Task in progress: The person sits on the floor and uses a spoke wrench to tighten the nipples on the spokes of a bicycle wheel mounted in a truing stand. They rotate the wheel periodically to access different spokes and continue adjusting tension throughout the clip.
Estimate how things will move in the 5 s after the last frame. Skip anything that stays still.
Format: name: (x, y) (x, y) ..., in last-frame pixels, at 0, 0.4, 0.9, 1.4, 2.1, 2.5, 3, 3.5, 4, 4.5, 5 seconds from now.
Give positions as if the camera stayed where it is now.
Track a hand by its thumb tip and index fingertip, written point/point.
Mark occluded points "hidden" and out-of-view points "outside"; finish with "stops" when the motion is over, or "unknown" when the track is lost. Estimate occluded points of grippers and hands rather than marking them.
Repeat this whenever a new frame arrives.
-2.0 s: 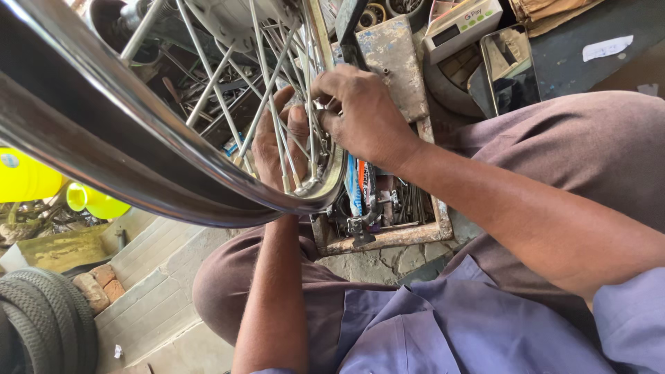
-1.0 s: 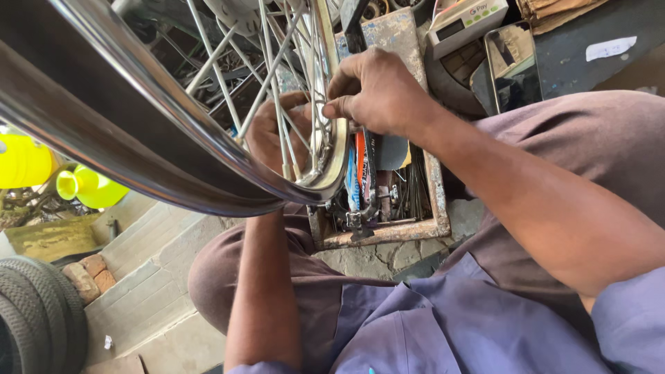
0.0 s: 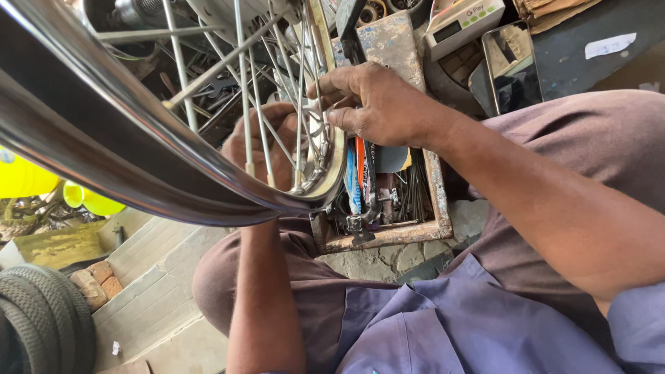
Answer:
small metal spoke wrench: (320, 114) (317, 100) (320, 111) (322, 115) (325, 101) (325, 102) (329, 108) (328, 111) (332, 77) (317, 105) (319, 107)
left hand: (295, 117)/(287, 110) (297, 106)/(286, 102) (298, 99)/(293, 103) (301, 100)/(282, 75) (307, 98)/(291, 79) (305, 101)/(290, 91) (305, 101)/(292, 96) (306, 103)/(297, 91) (281, 106)/(271, 91) (295, 109)/(292, 88) (303, 106)/(298, 91)
right hand: (330, 118)/(313, 93) (332, 113)/(314, 84) (331, 112)/(325, 95) (324, 134)/(316, 106) (311, 106)/(326, 91) (330, 113)/(338, 108) (330, 109)/(325, 91) (338, 120)/(323, 96) (341, 86)/(340, 70) (320, 103)/(320, 85) (329, 109)/(322, 99)

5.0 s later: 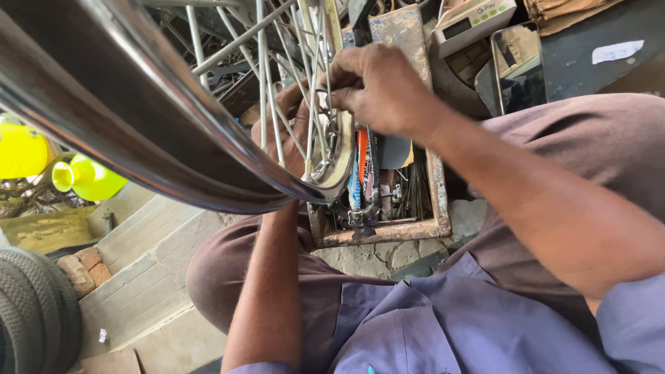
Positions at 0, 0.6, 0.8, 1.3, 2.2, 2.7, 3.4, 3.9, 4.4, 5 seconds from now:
small metal spoke wrench: (324, 99) (327, 122) (331, 129) (332, 122) (335, 133) (340, 101) (327, 103) (325, 119) (321, 106) (321, 106)
left hand: (308, 97)/(303, 81) (299, 143)/(298, 117) (266, 147)/(268, 117) (306, 119)/(300, 94) (330, 120)/(310, 105) (317, 105)/(317, 86) (300, 104)/(298, 76) (296, 100)/(272, 67) (289, 92)/(302, 90) (303, 97)/(303, 92)
right hand: (334, 101)/(327, 90) (333, 128)/(336, 125) (342, 137)/(326, 121) (340, 132)/(331, 119) (341, 140)/(335, 108) (348, 97)/(329, 82) (334, 107)/(323, 85) (331, 111)/(309, 94) (323, 113)/(316, 89) (321, 106)/(327, 94)

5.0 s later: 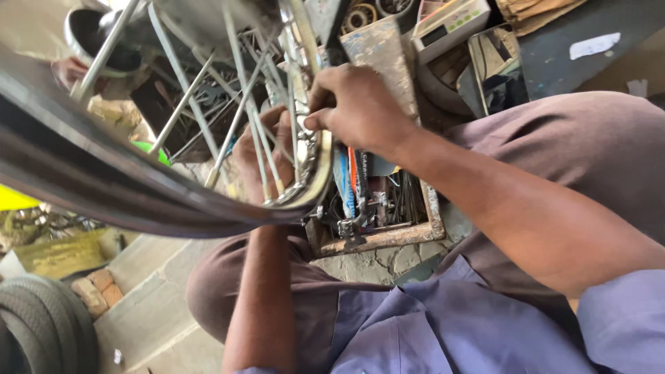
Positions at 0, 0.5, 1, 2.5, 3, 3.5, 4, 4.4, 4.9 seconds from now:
chrome spoked wheel: (182, 116) (183, 117) (185, 118) (189, 121) (189, 120) (199, 129) (193, 121) stops
small metal spoke wrench: (306, 121) (328, 122) (308, 113) (311, 120) (325, 102) (323, 103) (319, 115) (314, 114) (312, 107)
left hand: (288, 114)/(288, 109) (319, 109)/(293, 130) (293, 95)/(297, 109) (307, 104)/(298, 113) (291, 105)/(287, 103) (299, 102)/(289, 98) (295, 105)/(275, 86) (294, 106)/(281, 90) (296, 106)/(277, 86)
right hand: (307, 121)/(311, 109) (339, 128)/(326, 105) (310, 118)/(303, 98) (317, 132)/(300, 83) (339, 99)/(329, 87) (331, 112)/(325, 88) (319, 115)/(311, 103) (303, 117)/(319, 98) (312, 115)/(311, 96)

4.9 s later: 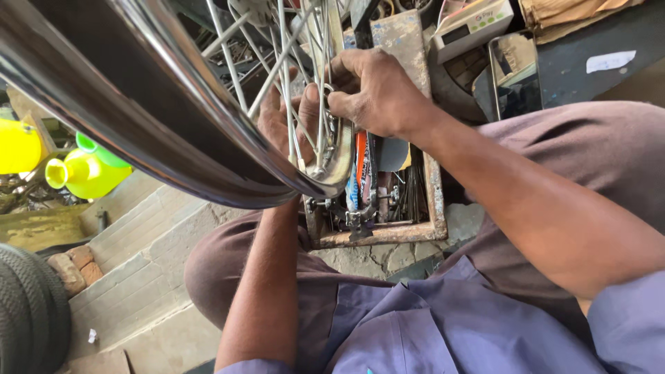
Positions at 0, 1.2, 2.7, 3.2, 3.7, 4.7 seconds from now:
small metal spoke wrench: (327, 93) (324, 103) (332, 121) (329, 108) (325, 120) (321, 120)
left hand: (313, 90)/(293, 68) (294, 96)/(303, 79) (327, 133)/(310, 116) (312, 107)/(313, 88) (313, 125)/(340, 102) (320, 141)/(331, 121)
right hand: (327, 101)/(327, 82) (341, 105)/(317, 90) (346, 122)/(330, 110) (347, 125)/(330, 107) (337, 122)/(341, 112) (319, 130)/(316, 124)

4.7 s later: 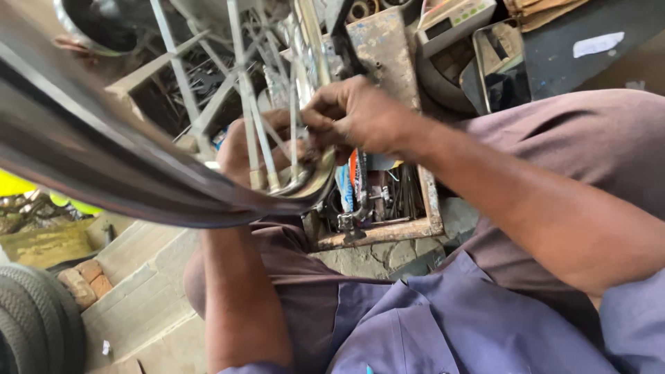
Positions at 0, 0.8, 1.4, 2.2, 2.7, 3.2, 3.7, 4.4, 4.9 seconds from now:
small metal spoke wrench: (308, 125) (329, 79) (319, 86) (325, 73) (320, 99) (318, 96) (325, 95) (327, 83) (309, 98)
left hand: (305, 148)/(316, 126) (286, 95)/(289, 82) (304, 97)/(305, 80) (292, 102)/(283, 71) (299, 118)/(302, 104) (301, 110)/(297, 87) (296, 103)/(295, 83) (297, 107)/(290, 80) (275, 114)/(298, 109)
right hand: (307, 135)/(304, 129) (340, 82)/(337, 77) (313, 97)/(319, 58) (310, 72)/(318, 56) (302, 110)/(304, 84) (302, 110)/(311, 81) (298, 91)/(312, 61) (303, 86)/(310, 60) (314, 90)/(325, 113)

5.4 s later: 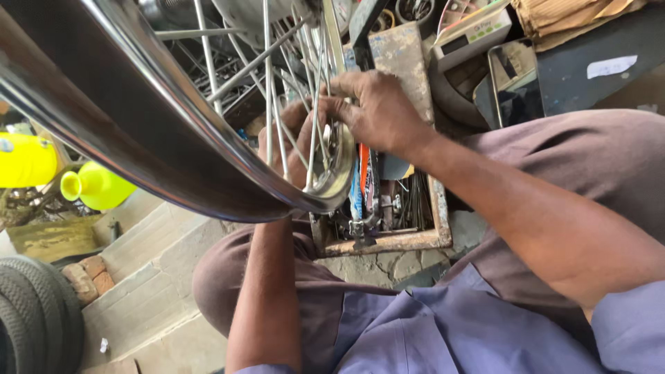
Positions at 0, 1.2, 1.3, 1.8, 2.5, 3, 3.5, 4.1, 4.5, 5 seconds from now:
chrome spoked wheel: (199, 104) (202, 103) (202, 106) (199, 106) (197, 102) (200, 90) (195, 96) stops
small metal spoke wrench: (338, 101) (333, 99) (335, 98) (334, 98) (334, 92) (322, 101) (341, 95) (331, 111) (326, 110) (328, 122)
left hand: (315, 120)/(317, 106) (320, 113)/(320, 95) (315, 113)/(313, 97) (316, 117)/(316, 99) (316, 119)/(309, 102) (271, 125)/(290, 124) (286, 103)/(294, 92) (299, 113)/(296, 102) (304, 108)/(299, 93) (307, 111)/(287, 88)
right hand: (319, 103)/(324, 93) (321, 113)/(331, 92) (315, 105)/(323, 88) (314, 107)/(323, 85) (317, 108)/(322, 81) (318, 91)/(326, 119) (331, 98)/(337, 81) (337, 111)/(327, 97) (335, 116)/(326, 94) (334, 119)/(322, 111)

